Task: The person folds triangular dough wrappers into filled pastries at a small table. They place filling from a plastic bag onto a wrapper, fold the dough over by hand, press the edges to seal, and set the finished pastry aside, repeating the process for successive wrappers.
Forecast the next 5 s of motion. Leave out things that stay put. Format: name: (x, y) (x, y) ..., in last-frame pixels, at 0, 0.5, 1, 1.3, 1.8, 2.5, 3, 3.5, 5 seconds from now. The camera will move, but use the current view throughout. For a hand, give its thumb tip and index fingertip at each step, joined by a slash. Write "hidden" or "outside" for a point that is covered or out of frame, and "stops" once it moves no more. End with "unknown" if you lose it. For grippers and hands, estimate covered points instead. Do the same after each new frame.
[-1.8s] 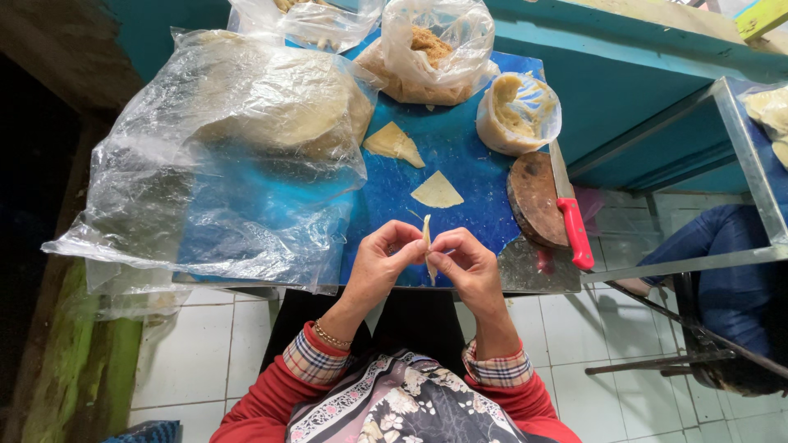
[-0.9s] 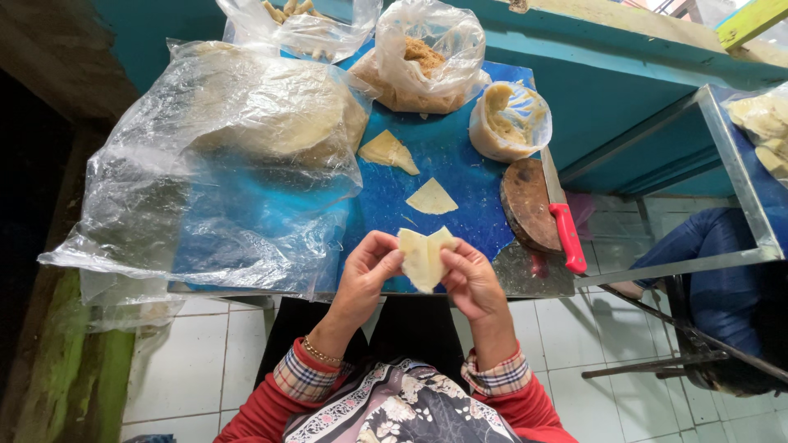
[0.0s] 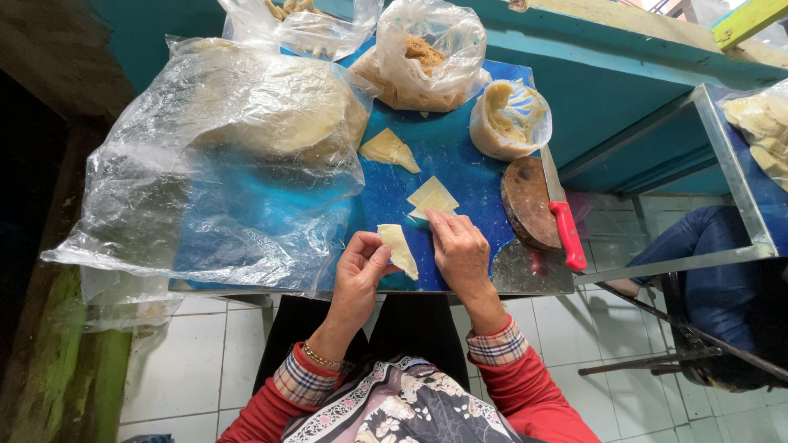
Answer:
pale dough wrapper stack: (396, 249) (407, 249) (410, 247) (412, 237) (416, 253) (413, 257) (419, 249) (414, 253) (417, 247)
left hand: (387, 247)/(387, 245) (395, 245)/(397, 244) (398, 244)/(400, 242) (406, 241)/(410, 239) (413, 250)/(408, 243) (414, 249)/(410, 240) (422, 264)/(415, 246) (419, 259)/(414, 256) (415, 251)/(407, 241)
right hand: (436, 229)/(428, 212) (438, 220)/(435, 214) (443, 222)/(436, 216) (424, 248)/(427, 237) (426, 250)/(421, 246) (424, 253)/(421, 245) (426, 249)/(427, 245) stops

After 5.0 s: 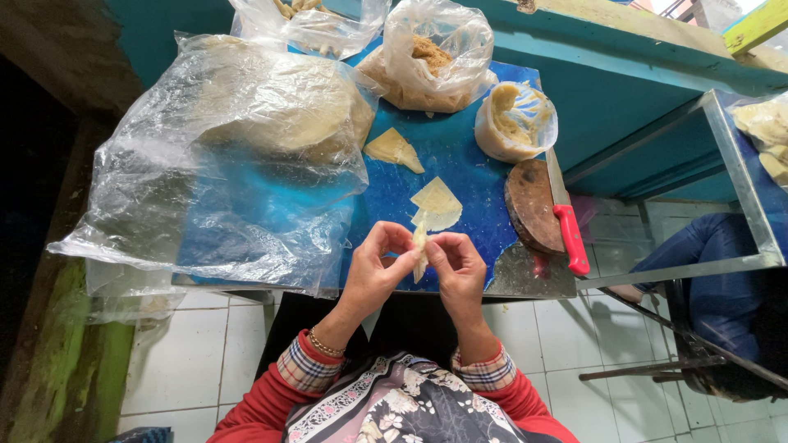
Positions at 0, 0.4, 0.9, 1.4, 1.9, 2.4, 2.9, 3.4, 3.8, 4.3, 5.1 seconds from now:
pale dough wrapper stack: (420, 247) (417, 247) (403, 240) (391, 226) (384, 230) (386, 233) (406, 248) (417, 254) (420, 252) (411, 264) (414, 268)
triangular dough wrapper: hidden hidden (435, 244) (462, 223) (454, 221) (426, 232) (426, 232) (437, 232) stops
left hand: (417, 251)/(410, 241) (408, 241)/(406, 238) (391, 237)/(389, 235) (376, 236)/(379, 233) (368, 232)/(369, 230) (373, 235)/(374, 234) (400, 240)/(400, 242) (413, 257)/(411, 240) (402, 250)/(401, 236) (414, 256)/(411, 254) (417, 252)/(413, 253)
right hand: (430, 247)/(432, 242) (429, 249)/(426, 235) (453, 244)/(448, 236) (492, 225)/(485, 222) (453, 223)/(453, 213) (442, 250)/(431, 231) (438, 241)/(438, 230) (425, 256)/(424, 246) (441, 246)/(437, 240) (420, 263)/(419, 244) (420, 263)/(421, 247)

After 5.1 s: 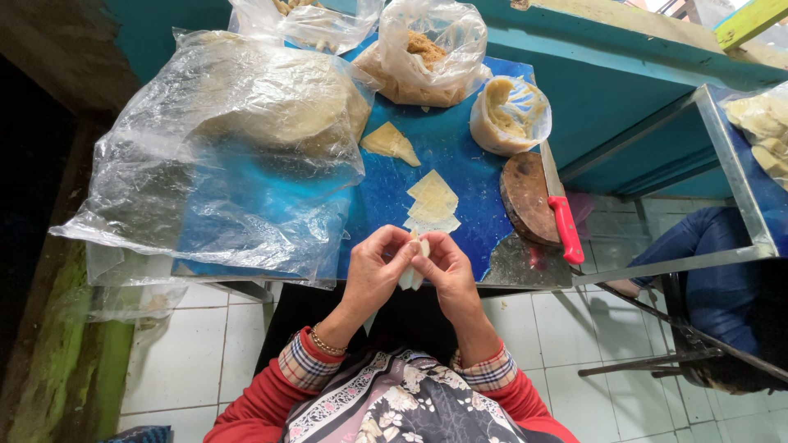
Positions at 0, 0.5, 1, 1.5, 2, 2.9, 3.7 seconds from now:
pale dough wrapper stack: (411, 261) (386, 250) (386, 249) (397, 242) (381, 233) stops
triangular dough wrapper: (422, 252) (459, 214) (425, 240) (433, 245) (423, 244) (440, 259) (441, 258)
left hand: (414, 245)/(410, 246) (384, 237)/(384, 238) (385, 236)/(386, 237) (389, 233)/(393, 234) (374, 225)/(376, 224) stops
right hand: (418, 256)/(419, 241) (458, 219)/(462, 211) (444, 253)/(433, 239) (461, 251)/(459, 241) (437, 244)/(441, 237) (467, 253)/(471, 257) (449, 207)/(452, 206)

